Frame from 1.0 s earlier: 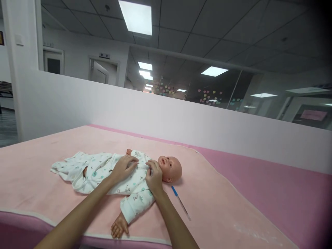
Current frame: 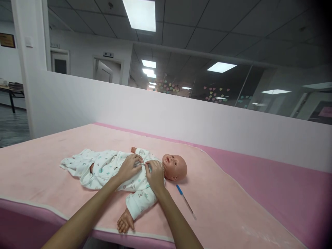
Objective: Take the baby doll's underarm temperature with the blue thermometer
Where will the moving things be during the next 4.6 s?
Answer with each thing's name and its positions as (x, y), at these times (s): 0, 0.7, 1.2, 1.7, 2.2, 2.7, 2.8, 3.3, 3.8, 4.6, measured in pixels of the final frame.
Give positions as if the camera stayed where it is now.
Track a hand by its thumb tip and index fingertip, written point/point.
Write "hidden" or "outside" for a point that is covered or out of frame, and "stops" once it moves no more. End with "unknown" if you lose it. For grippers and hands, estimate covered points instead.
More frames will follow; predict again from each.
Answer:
left hand: (140, 165)/(144, 165) (140, 166)/(144, 166) (140, 164)/(143, 167) (143, 167)/(145, 166) (127, 171)/(132, 165) (127, 168)/(133, 167) (127, 168)/(132, 167) (128, 167)/(131, 167) (127, 166)/(129, 169) (132, 169)/(131, 168)
right hand: (147, 164)/(145, 165) (147, 164)/(145, 166) (147, 165)/(145, 166) (150, 165)/(146, 164) (142, 166)/(140, 164) (139, 167)/(139, 165) (139, 166)/(139, 166) (140, 166)/(140, 166) (140, 166)/(140, 167) (144, 166)/(141, 165)

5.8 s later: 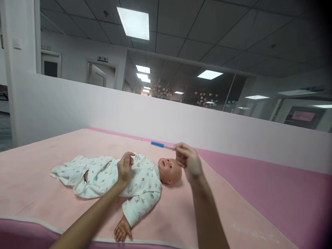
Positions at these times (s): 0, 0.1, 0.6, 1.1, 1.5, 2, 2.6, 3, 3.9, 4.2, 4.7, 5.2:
blue-capped thermometer: (167, 147) (163, 151) (172, 164) (184, 205) stops
left hand: (128, 155)/(135, 157) (126, 154)/(133, 155) (132, 154)/(137, 157) (153, 169)/(152, 169) (146, 169)/(150, 170) (150, 168)/(152, 168) (149, 171)/(153, 168) (148, 172)/(151, 168) (139, 168)/(140, 169) (139, 170)/(141, 172) (138, 170)/(140, 170) (140, 167)/(142, 168)
right hand: (174, 149)/(172, 153) (169, 149)/(169, 152) (184, 162)/(179, 172) (188, 201)/(186, 202) (151, 162)/(147, 154) (153, 171)/(148, 164) (154, 173)/(149, 164) (153, 172)/(149, 165) (144, 169)/(143, 171) stops

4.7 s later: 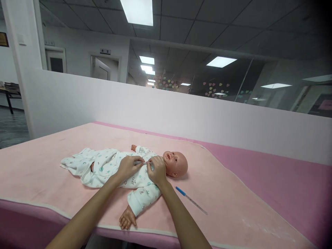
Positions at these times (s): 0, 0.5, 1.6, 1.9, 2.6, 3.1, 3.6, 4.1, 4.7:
blue-capped thermometer: (190, 200) (190, 200) (190, 200) (190, 200) (190, 200) (192, 200) (152, 156) hidden hidden
left hand: (142, 163)/(145, 163) (144, 160)/(146, 161) (129, 164)/(132, 164) (131, 165)/(133, 165) (137, 140)/(139, 139) (154, 163)/(153, 167) (147, 151)/(150, 155) (143, 150)/(145, 144) (146, 155)/(146, 151)
right hand: (149, 162)/(149, 165) (149, 162)/(148, 165) (150, 160)/(148, 163) (150, 161)/(149, 165) (160, 174)/(158, 174) (205, 204)/(201, 208) (156, 159)/(154, 164) (155, 160)/(151, 161) (157, 158)/(153, 160)

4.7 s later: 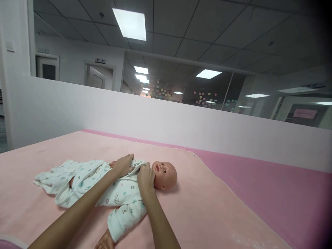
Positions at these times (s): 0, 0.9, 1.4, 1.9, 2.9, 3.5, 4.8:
left hand: (133, 166)/(133, 161) (137, 173)/(135, 160) (136, 172)/(135, 160) (136, 172)/(135, 160) (136, 174)/(135, 172) (135, 165)/(135, 171) (143, 177)/(142, 176)
right hand: (144, 169)/(141, 171) (167, 167)/(165, 164) (169, 168)/(164, 163) (168, 166)/(167, 159) (171, 165)/(167, 165) (143, 169)/(144, 173) (186, 191)/(184, 192)

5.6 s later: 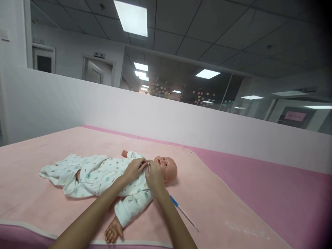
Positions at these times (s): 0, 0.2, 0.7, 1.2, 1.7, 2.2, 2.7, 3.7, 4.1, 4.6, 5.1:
left hand: (147, 162)/(147, 165) (146, 163)/(147, 166) (145, 168)/(147, 167) (145, 168)/(146, 167) (144, 167)/(145, 167) (143, 166)/(145, 167) (131, 161)/(139, 158) (132, 170)/(139, 167) stops
right hand: (149, 166)/(145, 165) (149, 167)/(145, 163) (150, 168)/(146, 164) (149, 168)/(144, 166) (148, 168)/(143, 166) (149, 169)/(143, 164) (151, 169)/(145, 166) (147, 169)/(147, 159) (147, 169)/(146, 159) (141, 168)/(138, 166) (142, 167)/(138, 167)

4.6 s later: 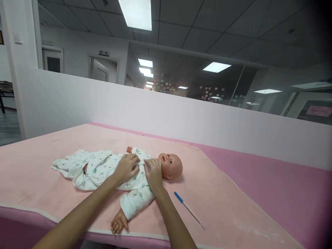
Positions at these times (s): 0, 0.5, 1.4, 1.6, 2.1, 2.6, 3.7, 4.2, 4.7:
left hand: (137, 165)/(140, 163) (138, 165)/(141, 164) (138, 164)/(141, 164) (138, 164)/(141, 164) (139, 164)/(141, 164) (139, 164)/(140, 164) (126, 168)/(127, 165) (125, 167)/(127, 166) (124, 164)/(128, 163)
right hand: (146, 164)/(143, 163) (146, 164)/(143, 163) (146, 164)/(145, 165) (146, 164)/(144, 166) (146, 163)/(145, 165) (146, 163)/(145, 165) (132, 165)/(131, 165) stops

